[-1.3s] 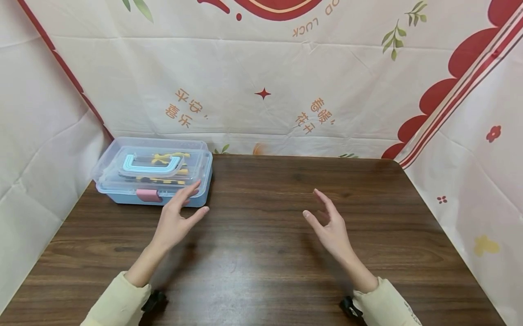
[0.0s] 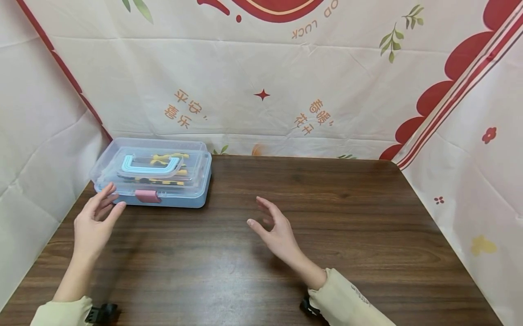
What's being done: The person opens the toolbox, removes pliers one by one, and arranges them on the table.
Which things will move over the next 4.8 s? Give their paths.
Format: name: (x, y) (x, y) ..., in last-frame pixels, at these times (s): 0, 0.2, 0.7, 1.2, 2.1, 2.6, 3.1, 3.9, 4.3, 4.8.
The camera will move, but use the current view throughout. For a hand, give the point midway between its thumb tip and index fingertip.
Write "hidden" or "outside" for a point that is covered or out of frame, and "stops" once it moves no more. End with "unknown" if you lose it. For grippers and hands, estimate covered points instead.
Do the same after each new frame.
blue plastic toolbox with clear lid: (153, 174) (153, 174) (153, 174) (153, 174) (153, 174) (153, 174) (154, 173) (155, 174) (159, 176) (166, 178)
left hand: (126, 194) (118, 196) (106, 195) (99, 194) (96, 179) (105, 172) unknown
right hand: (261, 209) (255, 209) (242, 206) (228, 195) (214, 180) (208, 174) (206, 174) (207, 175) (212, 177) (221, 180)

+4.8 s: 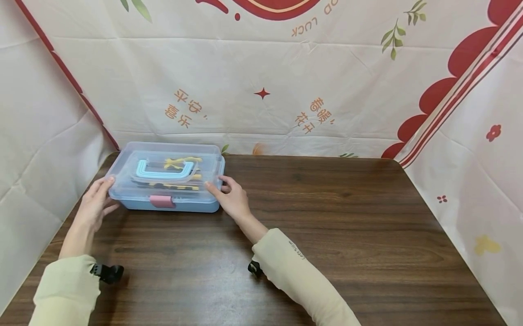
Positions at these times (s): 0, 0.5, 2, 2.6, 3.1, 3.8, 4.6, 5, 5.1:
blue plastic toolbox with clear lid: (166, 178) (173, 181) (197, 189) (207, 191) (215, 193) (225, 197) (236, 203) (243, 206) (244, 207)
left hand: (121, 179) (128, 182) (154, 191) (165, 194) (171, 196) (182, 201) (193, 209) (198, 213) (199, 214)
right hand: (221, 179) (228, 182) (256, 192) (267, 196) (274, 199) (286, 204) (300, 210) (307, 214) (309, 216)

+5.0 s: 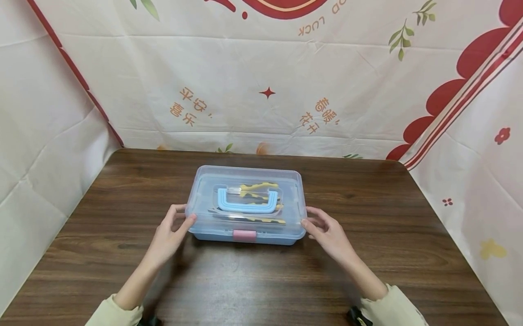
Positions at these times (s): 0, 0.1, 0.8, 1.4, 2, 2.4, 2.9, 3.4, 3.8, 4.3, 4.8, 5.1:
blue plastic toolbox with clear lid: (247, 206) (247, 207) (256, 214) (260, 220) stops
left hand: (202, 211) (203, 212) (210, 222) (212, 230) (209, 228) (209, 204) (216, 200) stops
right hand: (311, 215) (312, 216) (324, 223) (330, 230) (330, 230) (336, 221) (284, 271) (262, 276) (268, 259) (271, 256) stops

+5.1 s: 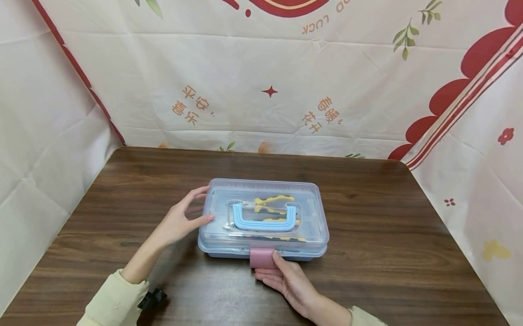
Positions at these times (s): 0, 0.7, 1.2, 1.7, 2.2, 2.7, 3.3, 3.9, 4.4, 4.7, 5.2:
right hand: (275, 258) (272, 258) (274, 271) (276, 282) (276, 280) (276, 273) (285, 274) (326, 245) (323, 240) stops

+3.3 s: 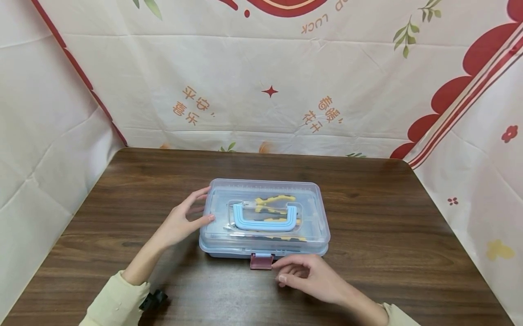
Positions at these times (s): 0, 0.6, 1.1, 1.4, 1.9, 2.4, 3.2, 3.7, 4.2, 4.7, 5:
blue plastic toolbox with clear lid: (265, 220) (264, 220) (264, 220) (265, 220) (265, 220) (265, 218) (265, 215) (265, 213) (265, 211) (265, 204) (265, 201)
left hand: (220, 203) (222, 227) (221, 233) (222, 233) (223, 231) (221, 218) (220, 210) (219, 195) (220, 176) (217, 159) (215, 152)
right hand: (286, 274) (326, 245) (324, 240) (323, 239) (323, 238) (326, 228) (329, 214) (329, 200) (329, 182) (328, 164) (329, 153)

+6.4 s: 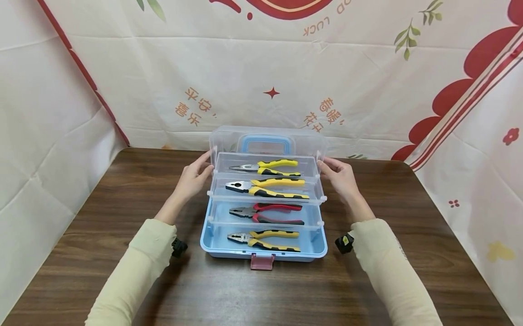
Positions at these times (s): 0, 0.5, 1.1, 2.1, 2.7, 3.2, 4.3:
left hand: (222, 157) (223, 156) (224, 156) (227, 162) (227, 166) (227, 165) (225, 200)
right hand: (327, 160) (325, 158) (323, 158) (319, 165) (318, 168) (319, 168) (303, 119)

